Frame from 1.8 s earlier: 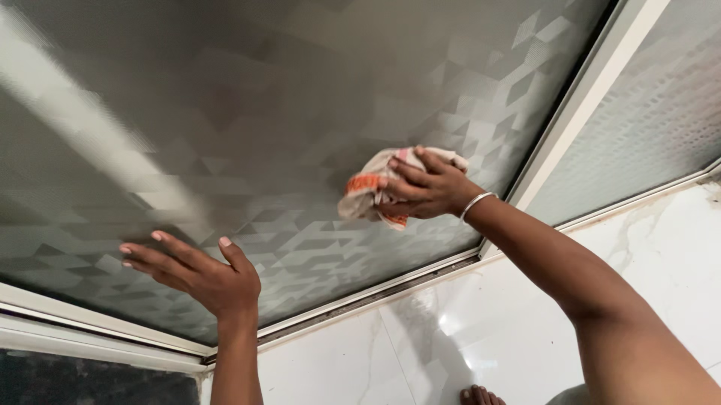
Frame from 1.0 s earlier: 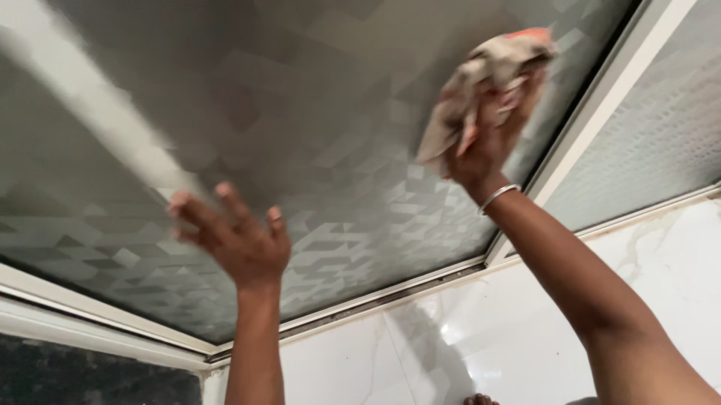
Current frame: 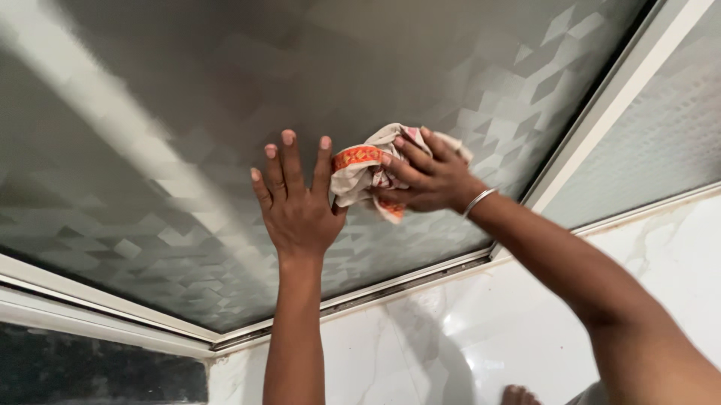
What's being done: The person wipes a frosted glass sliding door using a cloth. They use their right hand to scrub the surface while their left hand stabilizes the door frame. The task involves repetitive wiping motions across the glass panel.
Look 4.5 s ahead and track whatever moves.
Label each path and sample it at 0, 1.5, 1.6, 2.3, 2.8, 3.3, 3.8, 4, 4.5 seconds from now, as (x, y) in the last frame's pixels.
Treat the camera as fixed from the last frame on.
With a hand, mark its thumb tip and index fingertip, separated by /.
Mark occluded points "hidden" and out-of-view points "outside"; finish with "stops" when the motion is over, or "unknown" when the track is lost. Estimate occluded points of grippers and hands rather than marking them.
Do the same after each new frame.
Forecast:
beige cloth with orange trim: (389, 166) (594, 18) (614, 7) (560, 0) outside outside outside outside outside
left hand: (350, 178)/(324, 138) (461, 141)/(445, 109) (495, 118)/(472, 86) (532, 57)/(505, 43) (522, 30)/outside (529, 44)/(474, 1) (530, 59)/outside (531, 61)/(470, 4) (530, 59)/(467, 5)
right hand: (380, 191)/(367, 185) (521, 58)/(577, 37) (542, 50)/(606, 19) (545, 27)/outside (545, 5)/outside (543, 21)/outside (522, 38)/outside (522, 27)/outside (516, 25)/outside

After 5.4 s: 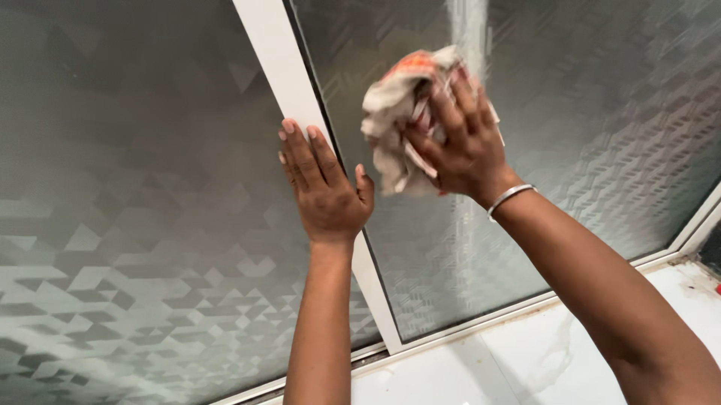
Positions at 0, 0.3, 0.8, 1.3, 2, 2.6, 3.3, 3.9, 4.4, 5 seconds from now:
beige cloth with orange trim: (426, 118) (459, 95) (400, 130) (433, 100) (450, 79) (406, 129) (486, 68) (475, 105) (448, 75) (491, 69)
right hand: (410, 144)/(403, 117) (432, 125)/(434, 95) (386, 161)/(372, 143) (402, 131)/(403, 99) (424, 110)/(426, 69) (389, 164)/(377, 128) (468, 87)/(474, 49) (459, 135)/(455, 95) (422, 122)/(418, 84) (468, 99)/(463, 61)

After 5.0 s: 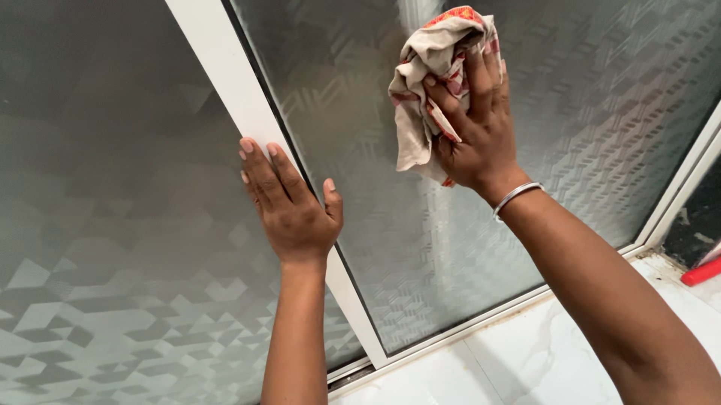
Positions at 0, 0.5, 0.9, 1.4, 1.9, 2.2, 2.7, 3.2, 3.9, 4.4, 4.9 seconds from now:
beige cloth with orange trim: (446, 90) (443, 94) (443, 98) (444, 102) (446, 102) (445, 104) (445, 105) (446, 108) (436, 108) (375, 101) (348, 149)
right hand: (429, 118)/(420, 83) (436, 118)/(422, 82) (430, 121)/(424, 87) (432, 125)/(425, 87) (432, 126)/(425, 88) (430, 126)/(426, 88) (425, 130)/(427, 91) (434, 131)/(428, 93) (413, 132)/(413, 95) (356, 143)/(346, 99) (332, 190)/(315, 155)

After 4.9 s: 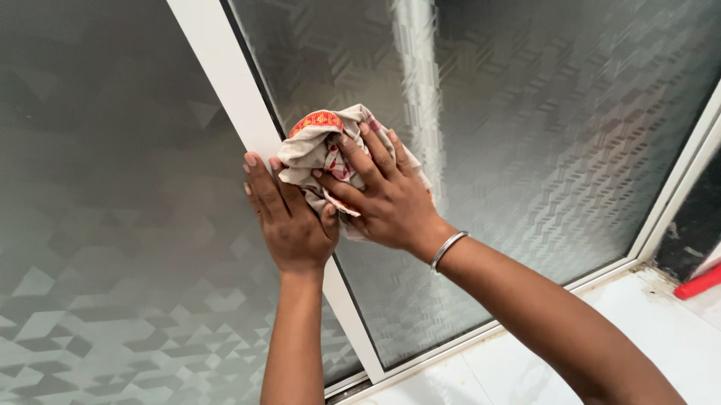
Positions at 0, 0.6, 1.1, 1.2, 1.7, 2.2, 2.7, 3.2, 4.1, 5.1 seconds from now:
beige cloth with orange trim: (347, 166) (444, 54) (435, 67) (417, 85) (347, 138) (439, 87) (385, 143) (355, 181) (356, 188) (390, 179)
left hand: (331, 202)/(270, 159) (316, 195)/(271, 160) (307, 199)/(266, 159) (308, 199)/(266, 160) (313, 194)/(266, 161) (308, 202)/(268, 165) (317, 200)/(268, 167) (323, 206)/(267, 167) (320, 208)/(268, 169) (319, 207)/(268, 178)
right hand: (331, 206)/(314, 173) (430, 80)/(430, 35) (417, 97)/(421, 45) (399, 116)/(393, 67) (339, 173)/(315, 143) (427, 109)/(428, 61) (343, 187)/(352, 145) (338, 224)/(321, 203) (341, 227)/(328, 214) (369, 211)/(349, 192)

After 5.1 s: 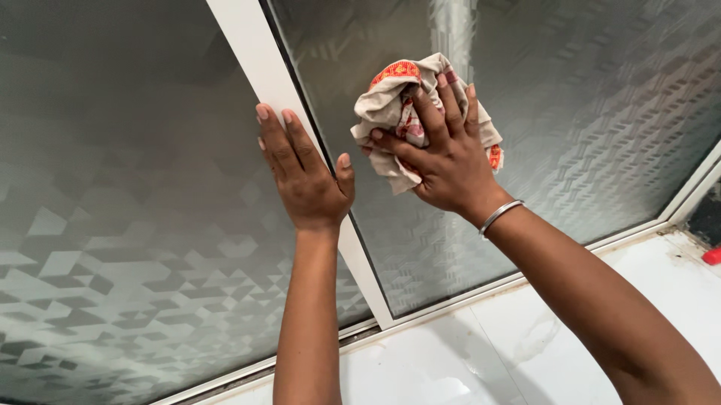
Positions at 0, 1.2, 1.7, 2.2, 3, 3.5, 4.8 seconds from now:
beige cloth with orange trim: (422, 121) (444, 73) (457, 85) (457, 49) (419, 51) (395, 52) (432, 46)
left hand: (342, 150)/(285, 113) (338, 153)/(285, 118) (336, 162)/(289, 126) (326, 153)/(274, 113) (284, 48)/outside (287, 41)/outside (311, 36)/outside
right hand: (395, 157)/(374, 135) (395, 125)/(390, 81) (415, 129)/(407, 87) (406, 104)/(396, 56) (386, 83)/(372, 36) (370, 94)/(343, 49) (386, 94)/(380, 49)

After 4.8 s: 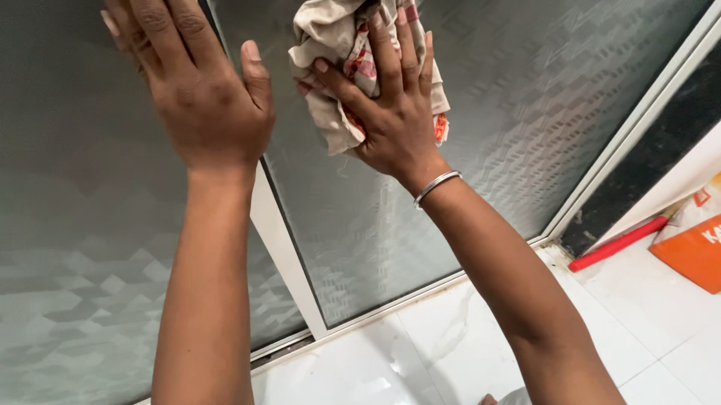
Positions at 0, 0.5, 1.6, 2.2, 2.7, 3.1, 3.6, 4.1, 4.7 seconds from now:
beige cloth with orange trim: (366, 70) (365, 72) (360, 83) (362, 47) (358, 83) (362, 88) (362, 90) (357, 94) (358, 95)
left hand: (249, 48)/outside (249, 47)/outside (239, 44)/outside (255, 41)/outside (253, 23)/outside (254, 24)/outside (249, 24)/outside stops
right hand: (324, 111)/(317, 67) (328, 120)/(316, 75) (317, 135)/(305, 88) (319, 96)/(308, 43) (307, 127)/(302, 74) (312, 128)/(304, 80) (320, 128)/(304, 86) (319, 131)/(303, 95) (317, 136)/(303, 94)

